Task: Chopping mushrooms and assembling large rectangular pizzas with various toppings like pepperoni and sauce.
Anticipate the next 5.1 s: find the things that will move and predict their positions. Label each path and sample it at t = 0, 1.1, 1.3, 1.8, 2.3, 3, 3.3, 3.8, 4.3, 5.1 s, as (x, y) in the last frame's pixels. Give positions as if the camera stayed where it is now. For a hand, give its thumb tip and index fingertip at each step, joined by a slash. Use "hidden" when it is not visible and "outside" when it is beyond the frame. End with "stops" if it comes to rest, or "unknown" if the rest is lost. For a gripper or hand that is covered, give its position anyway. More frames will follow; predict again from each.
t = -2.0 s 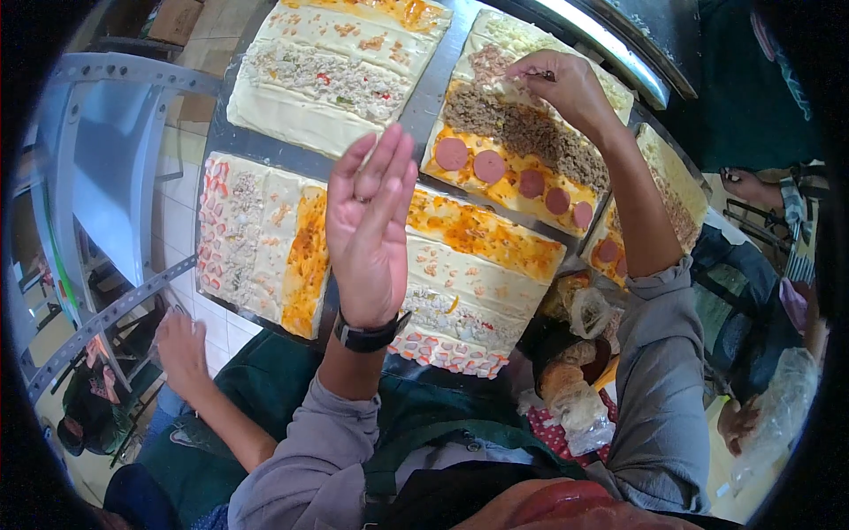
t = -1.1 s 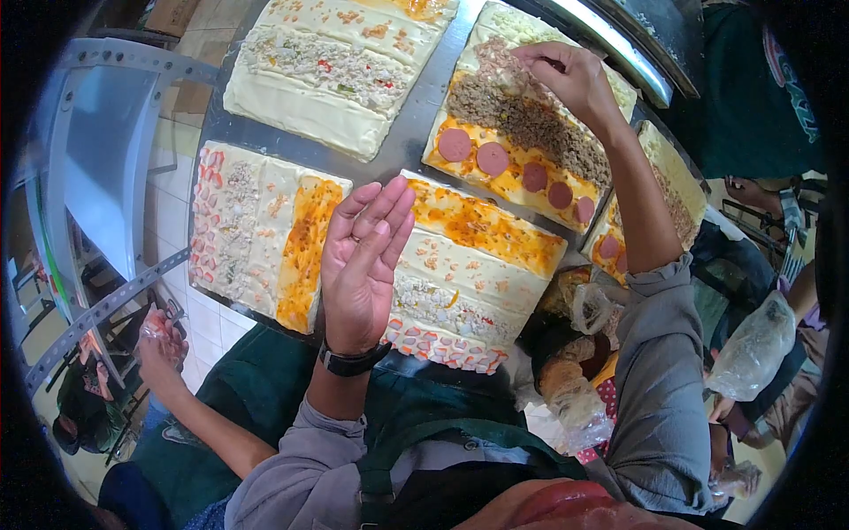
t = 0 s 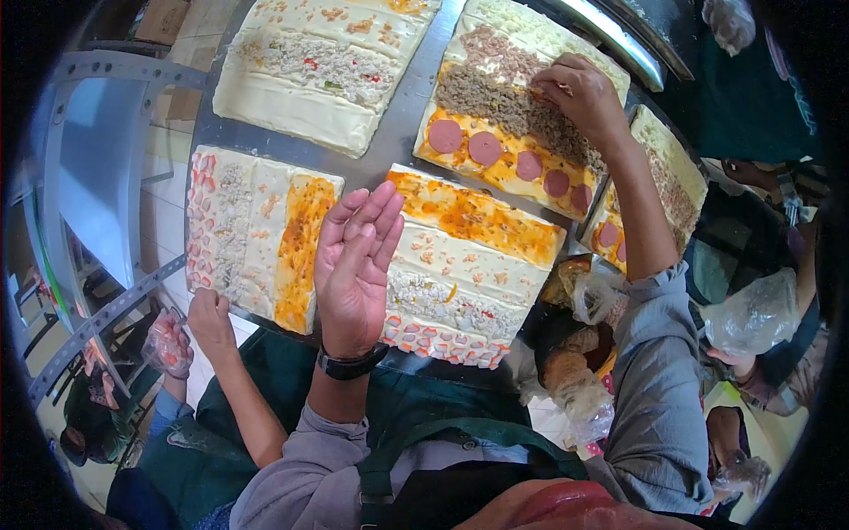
pinch of chopped pink meat: (539, 87) (608, 100) (619, 102) hidden hidden (481, 56) (487, 55) (529, 34) (498, 56) hidden
left hand: (362, 229)/(358, 191) (367, 232)/(365, 188) (369, 234)/(367, 191) (374, 241)/(374, 198) (396, 248)/(390, 201) (372, 260)/(371, 220) (356, 256)/(355, 217) (345, 254)/(345, 212) (352, 256)/(355, 214) (371, 298)/(361, 252)
right hand: (546, 80)/(543, 74) (606, 105)/(601, 94) (622, 107)/(616, 95) (626, 112)/(628, 106) (621, 108)/(615, 96) (474, 52)/(474, 47) (472, 51)/(472, 47) (498, 29)/(499, 25) (476, 60)/(479, 53) (590, 107)/(589, 89)

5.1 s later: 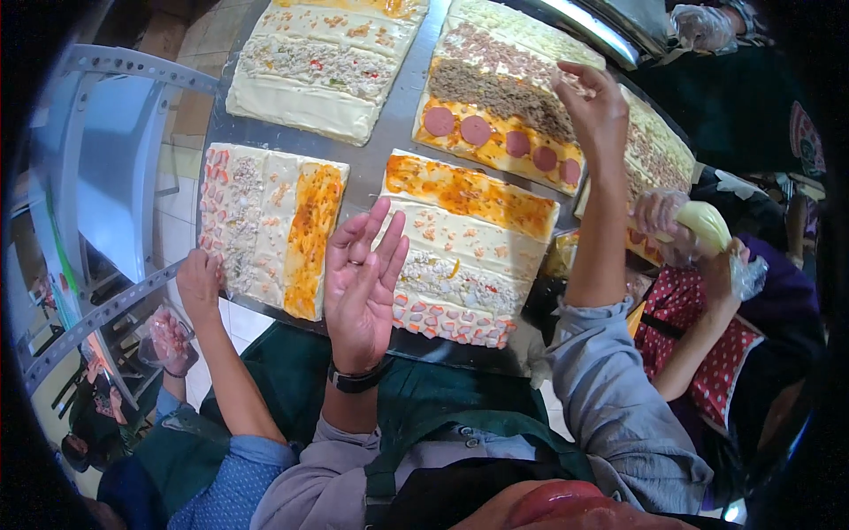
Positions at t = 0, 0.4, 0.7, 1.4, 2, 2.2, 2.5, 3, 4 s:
left hand: (373, 257)/(363, 215) (412, 392)/(401, 360) (422, 479)/(430, 462) outside (273, 526)/(268, 511) (251, 504)/(248, 488) (224, 460)/(216, 449) (133, 389)/(136, 381) (127, 383)/(128, 376)
right hand: (565, 81)/(563, 67) (577, 110)/(564, 92) (465, 347)/(439, 329) (332, 489)/(328, 485) (240, 454)/(236, 448) (230, 428)/(225, 420) (223, 410)/(221, 398) (194, 370)/(193, 356) (101, 347)/(99, 344)

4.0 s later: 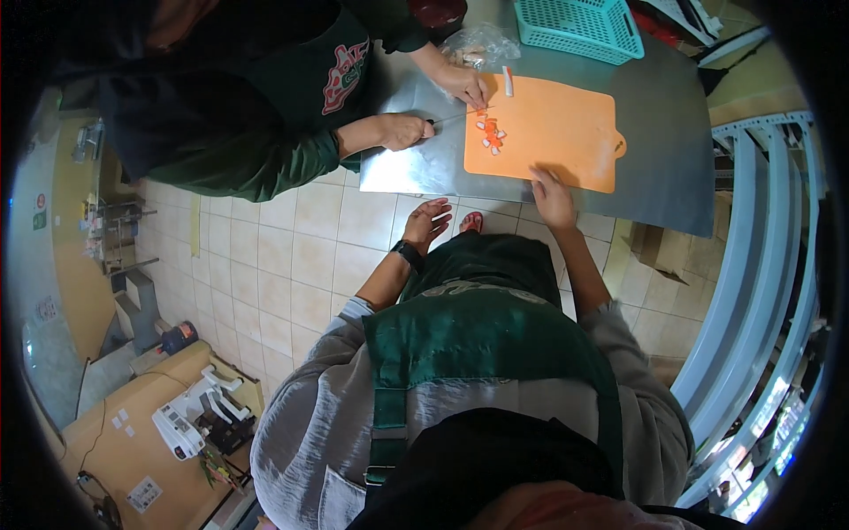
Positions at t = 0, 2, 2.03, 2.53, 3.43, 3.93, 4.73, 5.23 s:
handful of orange and white crab stick slices: (492, 135) (481, 147) (481, 147) (480, 148) (482, 147) (507, 146) (487, 188) (466, 201)
left hand: (439, 205)/(445, 202) (440, 228)/(446, 226) (440, 229)/(446, 226) (436, 229)/(442, 227) (440, 230)/(446, 227) (457, 186)/(464, 188) (488, 169)/(504, 176) (468, 184)/(486, 188)
right hand: (534, 183)/(533, 169) (480, 142)/(479, 129) (480, 143)/(480, 130) (479, 138)/(478, 125) (479, 160)/(482, 148) (508, 128)/(505, 131) (507, 155)/(507, 147) (526, 179)/(511, 165)

